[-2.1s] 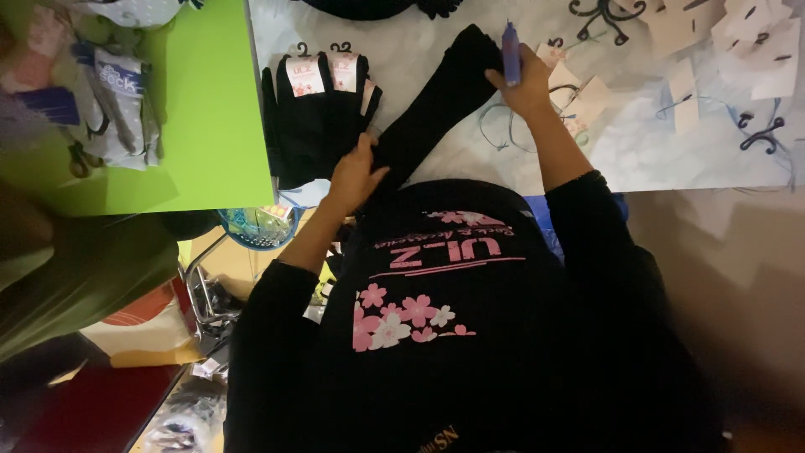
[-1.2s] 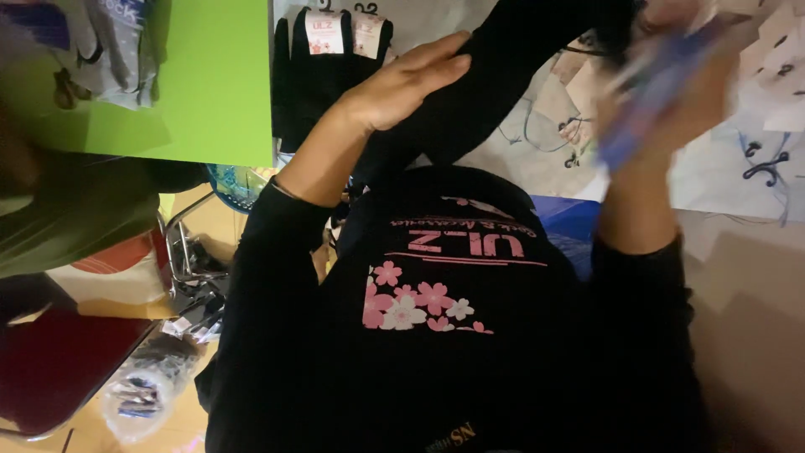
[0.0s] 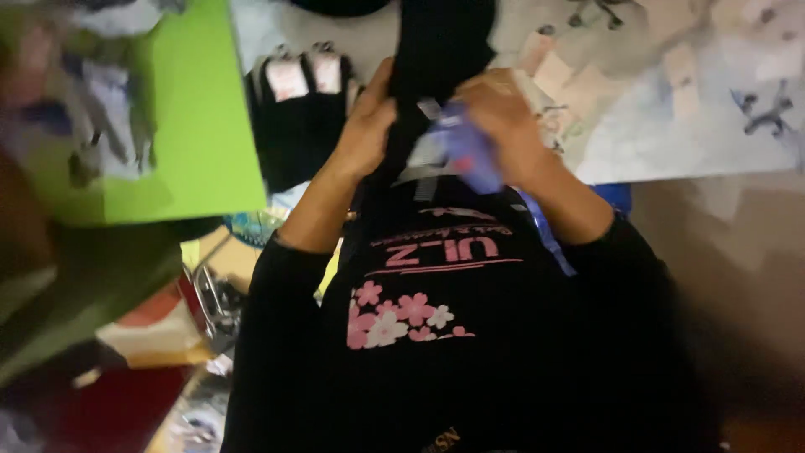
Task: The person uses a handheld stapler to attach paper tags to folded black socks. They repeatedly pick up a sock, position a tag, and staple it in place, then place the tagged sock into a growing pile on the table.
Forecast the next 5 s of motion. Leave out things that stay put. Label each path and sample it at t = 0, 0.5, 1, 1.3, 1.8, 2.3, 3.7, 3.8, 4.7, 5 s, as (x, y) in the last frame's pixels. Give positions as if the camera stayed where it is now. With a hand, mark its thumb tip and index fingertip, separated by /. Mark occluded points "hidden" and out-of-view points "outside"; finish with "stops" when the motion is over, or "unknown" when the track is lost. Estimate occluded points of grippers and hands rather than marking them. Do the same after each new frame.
blue tagging gun: (468, 148) (566, 69) (711, 72) (607, 68) (566, 57) (644, 66) (481, 147) (475, 142) (470, 129) (460, 139)
black sock pair: (434, 69) (420, 117) (445, 105) (448, 117) (413, 140) (450, 116) (420, 130) (427, 132) (414, 142) (414, 147)
floral paper tag with hook: hidden hidden hidden hidden hidden hidden (428, 88) (436, 88) (412, 91) (408, 98)
left hand: (401, 108)/(407, 57) (426, 125)/(420, 104) (438, 106)/(433, 94) (442, 113)/(441, 94) (411, 158)/(409, 130) (448, 112)/(444, 88) (423, 103)/(417, 103) (426, 108)/(421, 108) (432, 117)/(426, 101) (417, 129)/(420, 109)
right hand: (469, 153)/(452, 124) (570, 69)/(566, 64) (675, 81)/(690, 80) (561, 71)/(580, 47) (543, 81)/(553, 62) (576, 47)/(593, 45) (452, 146)/(469, 140) (449, 143)/(466, 140) (436, 130)/(455, 140) (447, 111)/(444, 152)

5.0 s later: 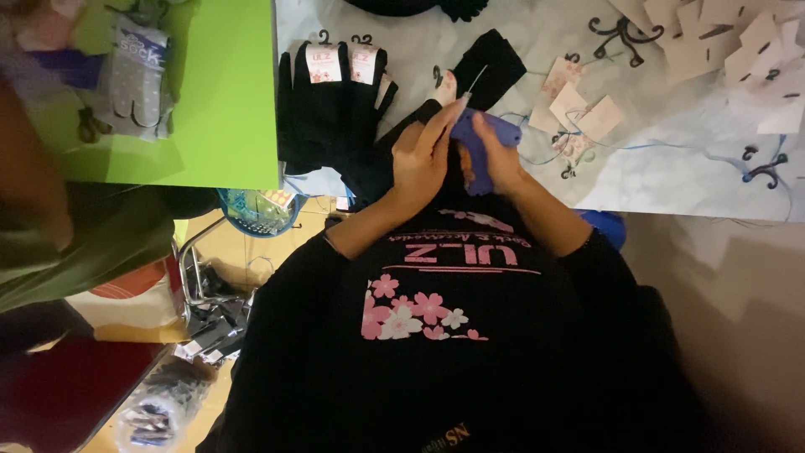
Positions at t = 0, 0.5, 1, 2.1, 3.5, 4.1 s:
blue tagging gun: (482, 141) (503, 130) (476, 158) (482, 171) (483, 179) (565, 101)
black sock pair: (443, 138) (436, 132) (490, 196) (499, 203) (487, 154) (452, 136)
floral paper tag with hook: (444, 91) (426, 80) (507, 188) (492, 203) (521, 183) (464, 108)
left hand: (447, 122)/(455, 101) (426, 106)/(431, 106) (487, 192)/(484, 160) (487, 195)/(467, 195) (495, 200)/(491, 166) (457, 129)/(440, 144)
right hand: (474, 112)/(464, 152) (498, 126)/(500, 115) (501, 123)/(488, 110) (489, 154)/(490, 153) (523, 168)/(517, 182) (567, 123)/(574, 94)

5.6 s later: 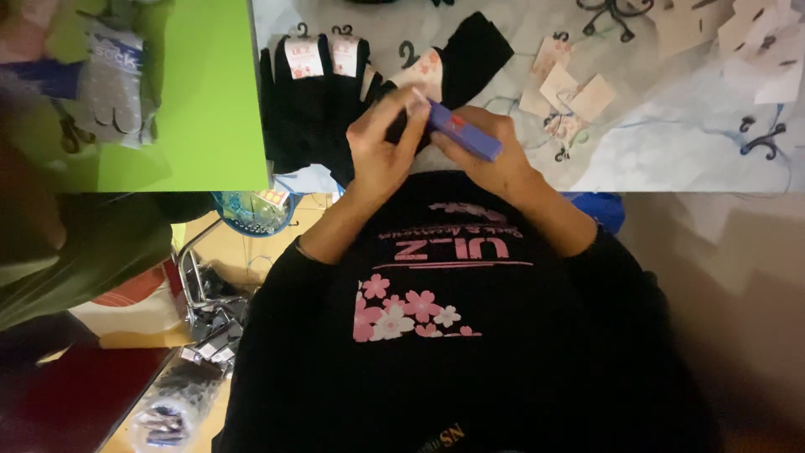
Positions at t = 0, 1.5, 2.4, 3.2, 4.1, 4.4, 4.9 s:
blue tagging gun: (459, 130) (496, 45) (599, 125) (740, 44) (650, 48) (725, 27) (526, 90)
black sock pair: (409, 113) (302, 114) stops
black sock pair: (468, 63) (427, 106) (520, 107) (436, 93) (458, 99) (490, 90) (447, 124)
floral paper tag with hook: (421, 78) (300, 65) stops
pile of paper tags: (729, 31) (729, 31) hidden (707, 33) (602, 35) stops
left hand: (433, 113)/(424, 88) (386, 81)/(385, 62) (451, 138)/(453, 133) (418, 126)/(435, 99) (446, 92)/(445, 87) (476, 79)/(472, 80) (469, 112)/(467, 100)
right hand: (433, 141)/(449, 138) (487, 57)/(502, 41) (638, 109)/(626, 68) (716, 49)/(732, 42) (651, 65)/(657, 52) (678, 14)/(690, 11) (489, 94)/(497, 75)

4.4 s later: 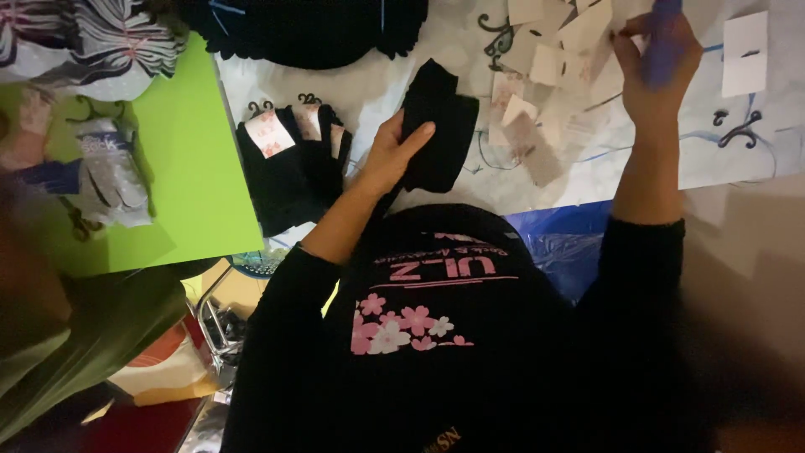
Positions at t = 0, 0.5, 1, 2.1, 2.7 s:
blue tagging gun: (663, 42) (467, 146) (461, 178) (417, 188) (406, 177)
black sock pair: (440, 141) (411, 169) (399, 193) (372, 173) (354, 176)
floral paper tag with hook: hidden (442, 149) (420, 189) (381, 140) (362, 139)
left hand: (430, 126)/(429, 124) (429, 157)/(426, 145) (405, 191)/(396, 159) (373, 167)/(373, 168) (354, 170)/(348, 141)
right hand: (616, 35)/(626, 31) (433, 154)/(439, 134) (420, 196)/(447, 158) (393, 192)/(412, 191) (384, 180)/(400, 185)

